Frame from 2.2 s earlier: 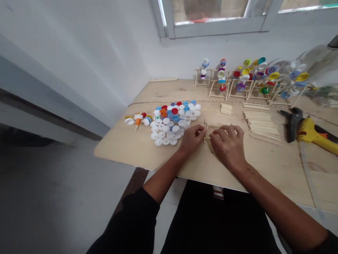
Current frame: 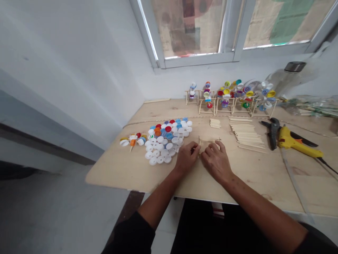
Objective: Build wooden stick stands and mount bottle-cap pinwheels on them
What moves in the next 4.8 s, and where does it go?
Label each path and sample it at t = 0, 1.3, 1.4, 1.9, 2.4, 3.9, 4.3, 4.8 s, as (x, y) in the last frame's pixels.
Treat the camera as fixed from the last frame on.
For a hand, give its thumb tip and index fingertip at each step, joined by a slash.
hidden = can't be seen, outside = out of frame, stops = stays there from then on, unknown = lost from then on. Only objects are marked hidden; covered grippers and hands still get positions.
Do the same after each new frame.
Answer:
left hand: (199, 147)/(199, 153) (198, 147)/(198, 153) (198, 147)/(198, 152) (199, 147)/(199, 152) (199, 147)/(199, 152) (199, 148)/(199, 151) (195, 147)/(198, 147) (193, 150)/(195, 149)
right hand: (204, 153)/(204, 157) (209, 138)/(208, 139) (209, 139)/(208, 140) (207, 140)/(208, 141) (207, 142)/(208, 142) (222, 132)/(220, 133) (226, 147)/(223, 145) (228, 148)/(223, 147)

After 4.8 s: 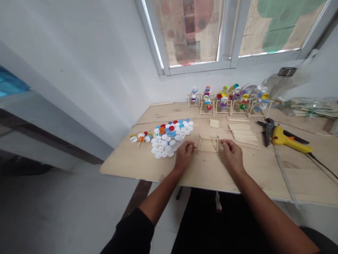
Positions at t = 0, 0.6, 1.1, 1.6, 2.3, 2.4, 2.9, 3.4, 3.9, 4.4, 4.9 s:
bottle-cap pinwheel with orange and yellow caps: (142, 138) (142, 138) (142, 138) (142, 138) (142, 138) (142, 138) (142, 137) (140, 135) (147, 127) (194, 145) (203, 151)
left hand: (192, 145)/(194, 145) (193, 146)/(196, 145) (193, 147)/(197, 147) (194, 148)/(198, 146) (158, 149)/(162, 148) (144, 150)/(147, 149) (139, 147)/(138, 146) (136, 145)/(137, 146) (140, 137)/(140, 138) (181, 151)/(182, 154) (190, 154)/(192, 158)
right hand: (223, 143)/(220, 143) (224, 145)/(220, 144) (222, 145)/(219, 145) (221, 146)/(219, 144) (219, 146)/(219, 144) (218, 146)/(219, 144) (219, 146)/(219, 144) (219, 146)/(219, 144) (225, 144)/(223, 141) (228, 142)/(224, 140) (212, 152)/(209, 149)

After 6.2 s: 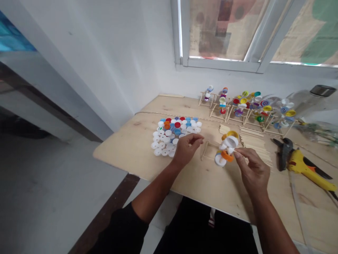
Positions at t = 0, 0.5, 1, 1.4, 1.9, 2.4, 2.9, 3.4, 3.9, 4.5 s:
bottle-cap pinwheel with orange and yellow caps: (228, 149) (220, 142) stops
left hand: (202, 141)/(204, 140) (202, 140)/(206, 137) (203, 141)/(207, 138) (204, 142)/(208, 139) (204, 143)/(208, 140) (204, 143)/(208, 139) (205, 144)/(208, 140) (205, 143)/(207, 139) (208, 143)/(210, 138) (209, 143)/(210, 141)
right hand: (234, 155)/(232, 152) (228, 146)/(226, 145) (226, 145)/(224, 144) (225, 146)/(223, 144) (225, 146)/(223, 145) (225, 145)/(222, 145) (225, 146)/(223, 145) (227, 148)/(225, 144) stops

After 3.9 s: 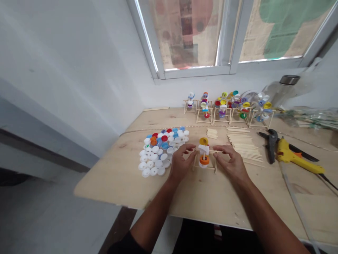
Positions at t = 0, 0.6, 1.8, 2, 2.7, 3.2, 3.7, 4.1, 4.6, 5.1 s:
left hand: (195, 152)/(196, 146) (196, 152)/(197, 149) (195, 152)/(197, 151) (195, 152)/(197, 151) (195, 153)/(197, 149) (195, 154)/(195, 147) (197, 155)/(198, 149) (198, 153)/(201, 149) (200, 153)/(202, 151) (192, 157)/(193, 150)
right hand: (214, 154)/(212, 149) (213, 154)/(212, 150) (217, 154)/(215, 152) (217, 154)/(215, 152) (217, 154)/(215, 152) (222, 151)/(218, 148) (219, 153)/(216, 150) (215, 154)/(213, 151) (216, 153)/(212, 152) (220, 153)/(216, 149)

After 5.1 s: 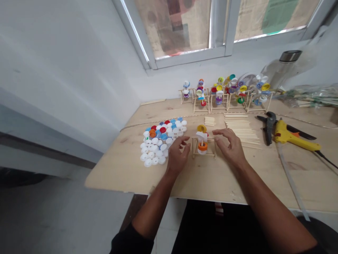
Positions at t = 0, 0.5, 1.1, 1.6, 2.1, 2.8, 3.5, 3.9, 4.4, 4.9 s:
bottle-cap pinwheel with orange and yellow caps: (202, 138) (203, 138) (203, 138) (203, 138) (203, 138) (203, 137) (204, 139) (201, 149) stops
left hand: (189, 145)/(190, 138) (193, 151)/(196, 150) (194, 149)/(196, 154) (193, 148)/(195, 152) (191, 144)/(192, 138) (190, 141)/(193, 134) (191, 141)/(193, 134) (192, 140)/(193, 135) (192, 141)/(193, 135) (192, 152)/(194, 150)
right hand: (215, 138)/(211, 135) (222, 134)/(218, 132) (222, 134)/(218, 133) (221, 134)/(218, 134) (220, 135)/(216, 136) (216, 137)/(216, 140) (214, 137)/(215, 140) stops

